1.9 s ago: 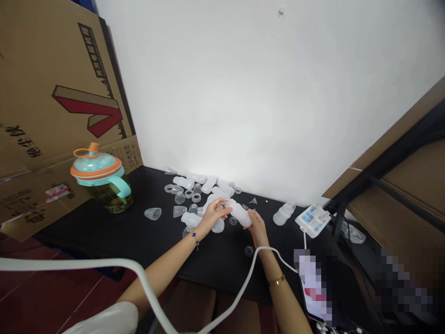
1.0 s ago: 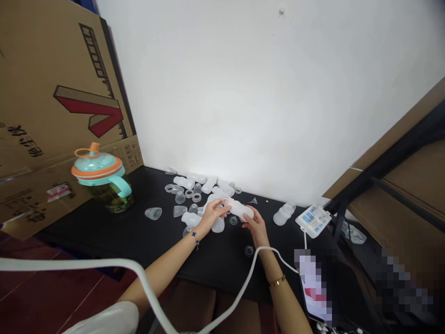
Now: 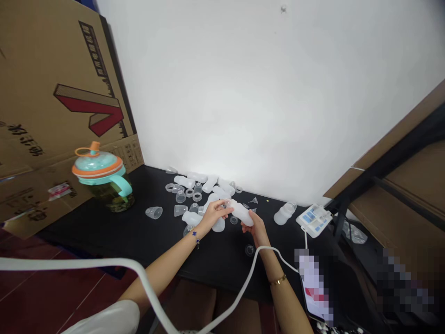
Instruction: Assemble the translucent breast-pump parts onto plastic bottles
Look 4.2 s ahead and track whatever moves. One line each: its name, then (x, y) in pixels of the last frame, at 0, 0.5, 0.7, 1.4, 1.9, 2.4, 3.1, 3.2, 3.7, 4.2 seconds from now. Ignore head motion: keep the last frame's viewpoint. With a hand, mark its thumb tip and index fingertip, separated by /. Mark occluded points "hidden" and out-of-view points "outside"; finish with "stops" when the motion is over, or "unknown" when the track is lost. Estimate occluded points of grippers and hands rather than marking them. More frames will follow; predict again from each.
right hand: (249, 210)/(243, 216) (250, 209)/(243, 220) (250, 209)/(243, 219) (241, 217)/(246, 207) (243, 221)/(241, 217) (242, 220)/(245, 212) (240, 220)/(247, 209) (240, 220)/(247, 210) (241, 218)/(243, 213) (243, 216)/(239, 220)

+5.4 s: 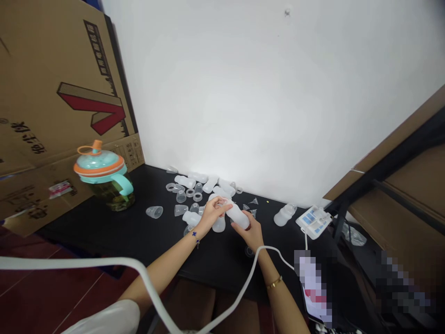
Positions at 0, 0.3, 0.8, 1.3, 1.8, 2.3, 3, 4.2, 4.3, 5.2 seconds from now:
left hand: (233, 205)/(229, 203) (233, 206)/(229, 203) (233, 208)/(232, 202) (233, 209)/(232, 205) (233, 213)/(233, 205) (233, 214)/(234, 205) (229, 202)/(232, 203) (233, 209)/(228, 198) (235, 212)/(230, 198) (236, 212)/(234, 202)
right hand: (233, 223)/(239, 213) (233, 224)/(238, 216) (233, 226)/(237, 217) (234, 227)/(237, 221) (235, 232)/(237, 226) (235, 232)/(237, 228) (233, 229)/(235, 227) (231, 227)/(233, 222) (232, 225)/(234, 219) (231, 227)/(235, 212)

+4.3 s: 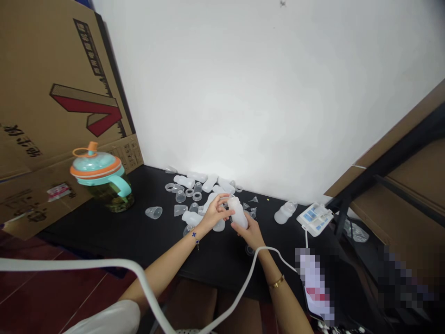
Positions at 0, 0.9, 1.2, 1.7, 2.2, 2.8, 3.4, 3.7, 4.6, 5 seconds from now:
translucent plastic bottle with nipple collar: (238, 212) (234, 211) (231, 208) (230, 207) (230, 207) (236, 215) stops
clear plastic bottle cap: (193, 207) (193, 207) (193, 207) (193, 207) (193, 207) (193, 207) (193, 207) (194, 206) (195, 203) (196, 194)
left hand: (235, 211)/(230, 197) (236, 211)/(234, 201) (232, 206)/(230, 199) (229, 203)/(228, 200) (231, 203)/(228, 202) (239, 218)/(238, 205) (233, 213)/(233, 199) (212, 195)/(209, 189) (197, 210)/(198, 204) (203, 196)/(200, 191)
right hand: (232, 224)/(234, 218) (230, 226)/(235, 211) (246, 213)/(246, 206) (250, 215)/(248, 212) (239, 221)/(237, 217) (236, 223)/(238, 206) stops

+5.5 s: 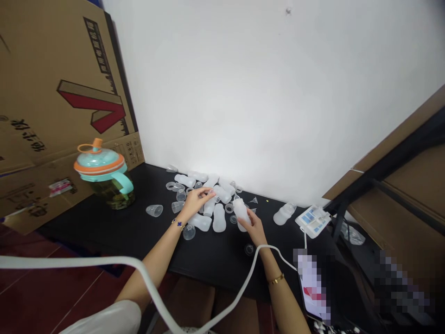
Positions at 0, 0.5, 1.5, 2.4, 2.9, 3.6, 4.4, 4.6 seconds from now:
clear plastic bottle cap: (204, 194) (207, 194) (212, 197) (217, 201) (217, 200) (218, 201) stops
left hand: (214, 193)/(213, 191) (215, 193)/(214, 194) (218, 197)/(218, 193) (223, 206)/(225, 199) stops

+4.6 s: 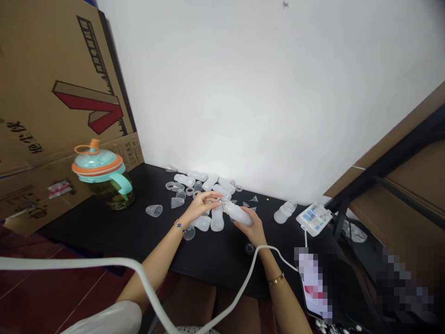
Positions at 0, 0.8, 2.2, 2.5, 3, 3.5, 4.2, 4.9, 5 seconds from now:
clear plastic bottle cap: (220, 200) (220, 201) (221, 204) (222, 207) (222, 210) (224, 210) (224, 201) stops
left hand: (221, 204)/(223, 197) (221, 204)/(223, 197) (222, 209)/(222, 201) (222, 212)/(222, 204) (222, 215)/(222, 207) (222, 215)/(222, 207) (219, 204)/(222, 194) stops
right hand: (236, 221)/(239, 208) (236, 221)/(239, 208) (236, 221)/(240, 209) (237, 223)/(239, 211) (237, 225)/(239, 212) (237, 224)/(240, 211) (235, 222)/(233, 212) (233, 224)/(230, 212) (236, 218)/(230, 214)

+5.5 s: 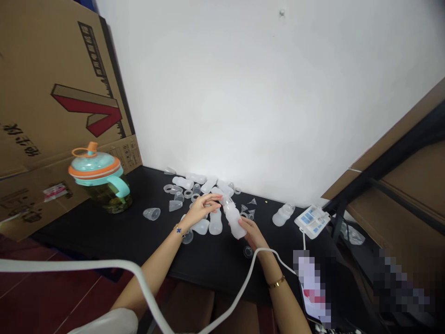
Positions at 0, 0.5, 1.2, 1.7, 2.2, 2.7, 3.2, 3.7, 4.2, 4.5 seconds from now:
translucent plastic bottle with nipple collar: (234, 219) (275, 209) (266, 214) (268, 214) (269, 213) (270, 212) (270, 212) (273, 211) stops
clear plastic bottle cap: (227, 201) (287, 198) (273, 206) (273, 205) (274, 204) (275, 204) (275, 204) (278, 204) stops
right hand: (238, 219)/(230, 219) (269, 212)/(275, 203) (262, 216)/(268, 215) unknown

